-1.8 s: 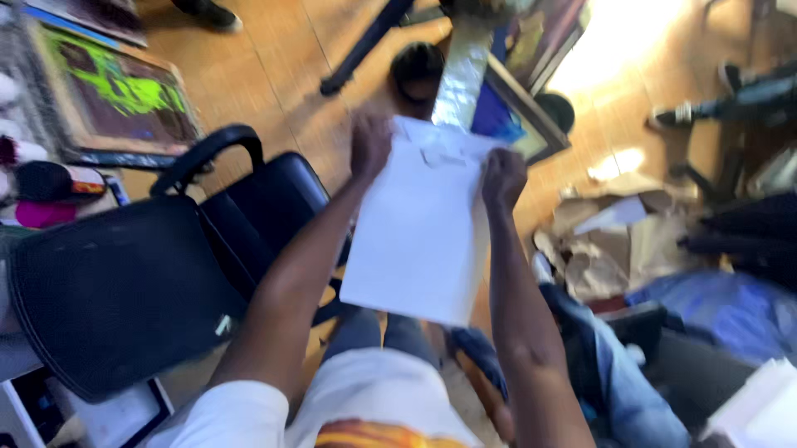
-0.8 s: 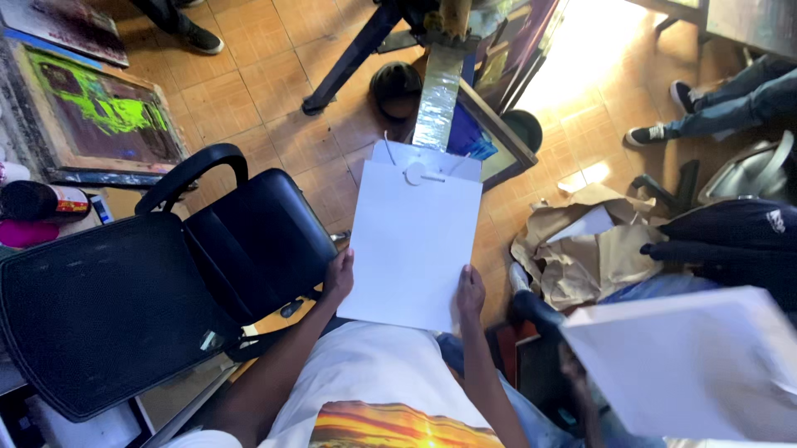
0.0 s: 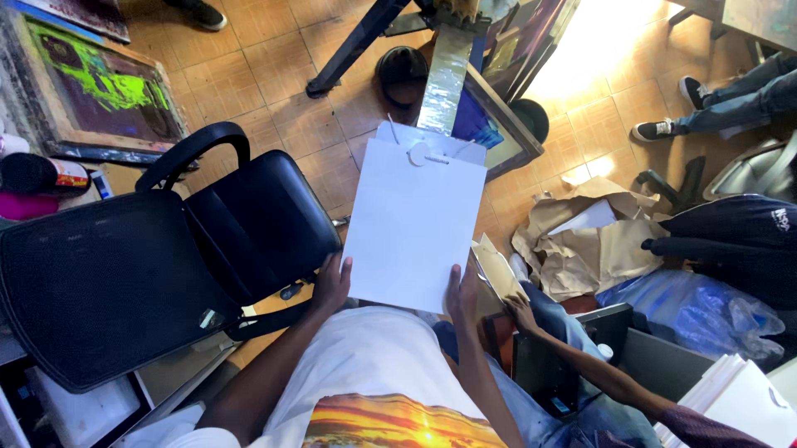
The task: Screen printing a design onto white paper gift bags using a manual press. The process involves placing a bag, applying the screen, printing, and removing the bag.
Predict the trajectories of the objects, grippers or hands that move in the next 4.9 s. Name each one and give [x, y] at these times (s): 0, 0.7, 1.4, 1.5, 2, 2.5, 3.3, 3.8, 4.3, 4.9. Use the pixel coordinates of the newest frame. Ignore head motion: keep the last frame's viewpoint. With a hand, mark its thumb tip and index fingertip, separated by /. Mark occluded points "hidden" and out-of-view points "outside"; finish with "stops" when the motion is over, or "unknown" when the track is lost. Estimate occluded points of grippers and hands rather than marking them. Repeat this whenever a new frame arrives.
white paper gift bag: [413, 220] [413, 221] [408, 222] [409, 223] [410, 216] [401, 218] [278, 178] [165, 86] [165, 86] hidden
white paper gift bag: [498, 271] [498, 271] [498, 271] [498, 271] [498, 271] [498, 271] [498, 271] [498, 271] [498, 271] [478, 282]
rotating screen printing press carousel: [458, 15] [458, 15] [458, 15] [458, 15] [458, 15] [458, 15] [427, 26] [428, 136] stops
left hand: [349, 258]/[346, 250] [345, 257]/[346, 266] [339, 255]/[345, 266] [342, 254]/[343, 263] [411, 226]/[406, 194] [407, 228]/[397, 193] [253, 188]/[210, 174] [363, 319]/[362, 295] [324, 306]/[322, 307] [384, 318]/[382, 309]
right hand: [457, 264]/[462, 256] [462, 271]/[461, 266] [461, 269]/[455, 276] [461, 270]/[460, 272] [406, 235]/[411, 197] [402, 231]/[408, 204] [331, 272]/[330, 245] [426, 326]/[429, 324] [458, 353]/[459, 358] [483, 323]/[486, 316]

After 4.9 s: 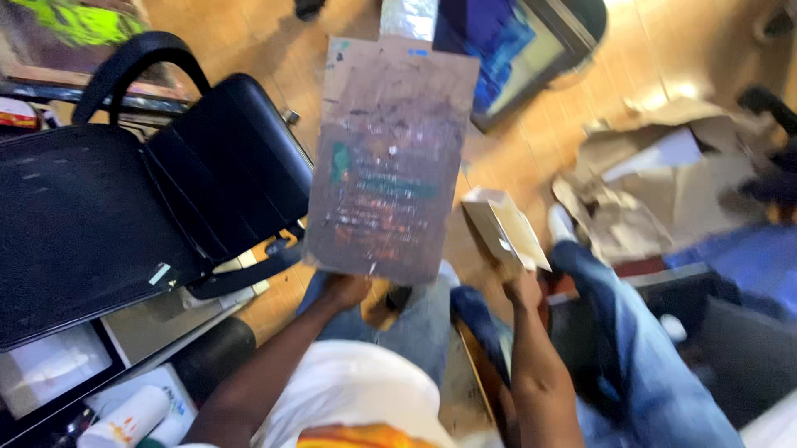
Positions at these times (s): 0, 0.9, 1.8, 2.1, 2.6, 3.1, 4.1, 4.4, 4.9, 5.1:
white paper gift bag: [506, 231] [403, 274] [337, 285] [369, 261] [374, 200] [387, 171] [398, 175] [402, 177] [395, 174] [398, 171]
left hand: [374, 273]/[374, 262] [411, 295]/[416, 284] [320, 211]/[314, 206] [340, 147]/[336, 144] [333, 77]/[333, 75] [316, 135]/[307, 125] [317, 183]/[328, 189] [319, 185]/[330, 186] [314, 175]/[324, 180] [316, 174]/[325, 178]
right hand: [510, 281]/[515, 272] [425, 283]/[423, 289] [414, 243]/[429, 238] [447, 180]/[455, 166] [455, 105]/[463, 103] [475, 155]/[482, 159] [470, 203]/[466, 210] [469, 204]/[464, 211] [468, 201]/[458, 219] [465, 198]/[459, 218]

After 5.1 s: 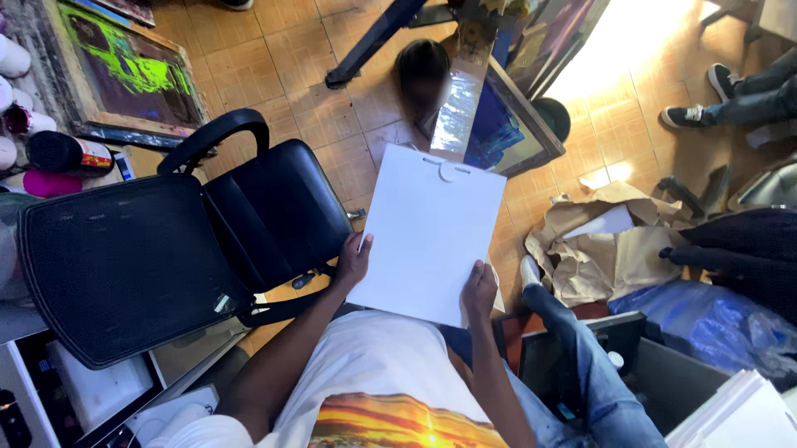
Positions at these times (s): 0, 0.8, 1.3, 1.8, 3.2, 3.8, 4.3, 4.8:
white paper gift bag: [427, 234] [427, 234] [423, 240] [432, 235] [245, 161] [245, 161] hidden hidden
white paper gift bag: [498, 295] [498, 295] [498, 295] [498, 295] [467, 283] [415, 309] [435, 343] [404, 346]
left hand: [370, 233]/[371, 235] [420, 274]/[420, 243] [443, 206]/[443, 173] [425, 291]/[428, 261] [379, 310]/[380, 311] [408, 323]/[410, 321] [412, 335]/[410, 326] [365, 298]/[360, 298]
right hand: [482, 261]/[475, 274] [414, 283]/[418, 256] [434, 215]/[440, 184] [420, 292]/[425, 264] [459, 311]/[459, 306] [433, 340]/[429, 332] [468, 359]/[475, 356] [457, 323]/[463, 320]

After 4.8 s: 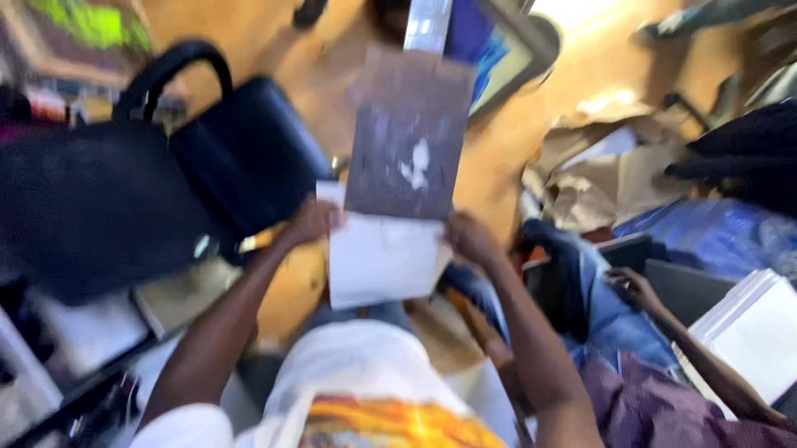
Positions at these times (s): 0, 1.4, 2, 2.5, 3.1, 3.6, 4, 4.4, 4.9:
white paper gift bag: [384, 258] [383, 131] [393, 138] [401, 137] [400, 138] [401, 134] [400, 126] [409, 138] [399, 149]
left hand: [341, 217]/[337, 220] [332, 112]/[324, 112] [334, 153]/[337, 163] [340, 158]/[345, 167] [339, 155]/[341, 175] [343, 153]/[347, 161] [402, 172]/[395, 139] [430, 109]/[425, 67] [391, 290]/[395, 277]
right hand: [444, 235]/[450, 233] [463, 131]/[472, 134] [453, 175]/[458, 172] [464, 171]/[467, 170] [461, 172]/[463, 170] [468, 169]/[464, 169] [385, 189]/[379, 152] [421, 107]/[429, 71] [485, 215]/[489, 211]

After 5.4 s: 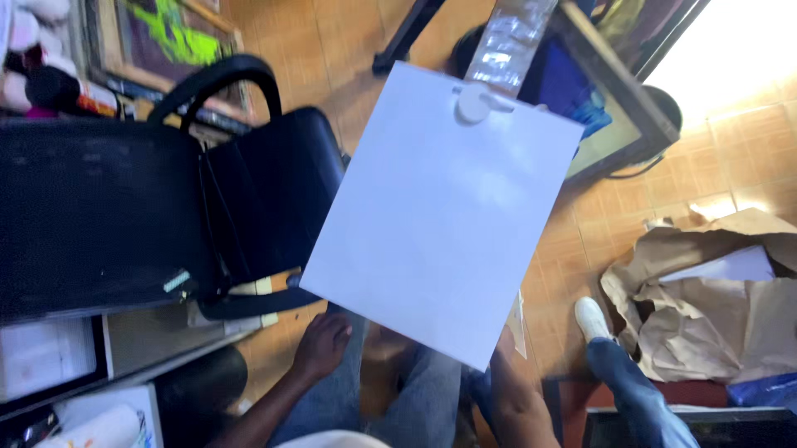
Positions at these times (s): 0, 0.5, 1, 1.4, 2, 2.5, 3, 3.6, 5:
white paper gift bag: [516, 324] [452, 371] [469, 412] [462, 420] [455, 419] [470, 419] [480, 408] [476, 380] [461, 335]
left hand: [348, 328]/[350, 326] [443, 419]/[468, 385] [434, 415]/[428, 410] [427, 442]/[426, 430] [417, 421]/[415, 423] [427, 421]/[424, 424] [436, 411]/[433, 415] [430, 381]/[434, 378] [426, 334]/[427, 334]
right hand: [491, 380]/[499, 377] [477, 400]/[468, 395] outside outside outside/[499, 440] [520, 446]/[526, 447] [530, 436]/[523, 426] [525, 410]/[524, 407] [508, 379]/[502, 374]

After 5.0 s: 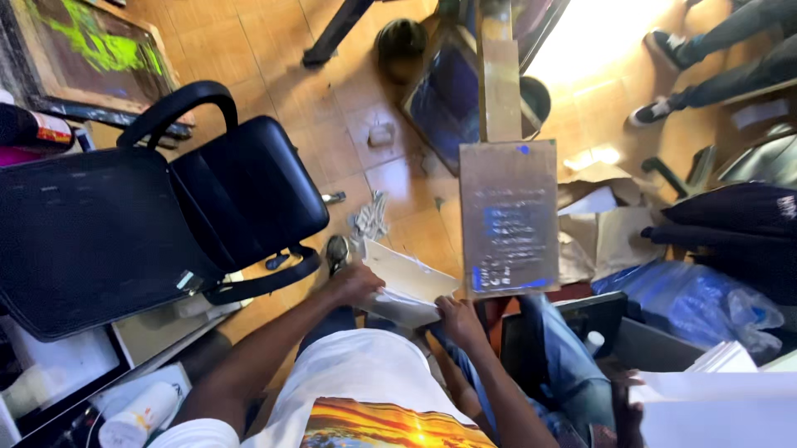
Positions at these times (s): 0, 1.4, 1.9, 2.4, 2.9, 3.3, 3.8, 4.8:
white paper gift bag: [405, 286] [357, 298] [316, 295] [309, 267] [345, 229] [381, 207] stops
left hand: [382, 291]/[382, 290] [297, 264]/[295, 266] [271, 206]/[261, 203] [297, 150]/[291, 155] [350, 113]/[343, 116] [326, 125]/[321, 122] [325, 229]/[319, 222] [322, 221]/[315, 221]
right hand: [438, 308]/[434, 306] [364, 241]/[372, 248] [355, 230]/[359, 235] [378, 204]/[380, 204] [421, 160]/[423, 161] [459, 166]/[475, 158] [430, 256]/[435, 252] [433, 250]/[434, 251]

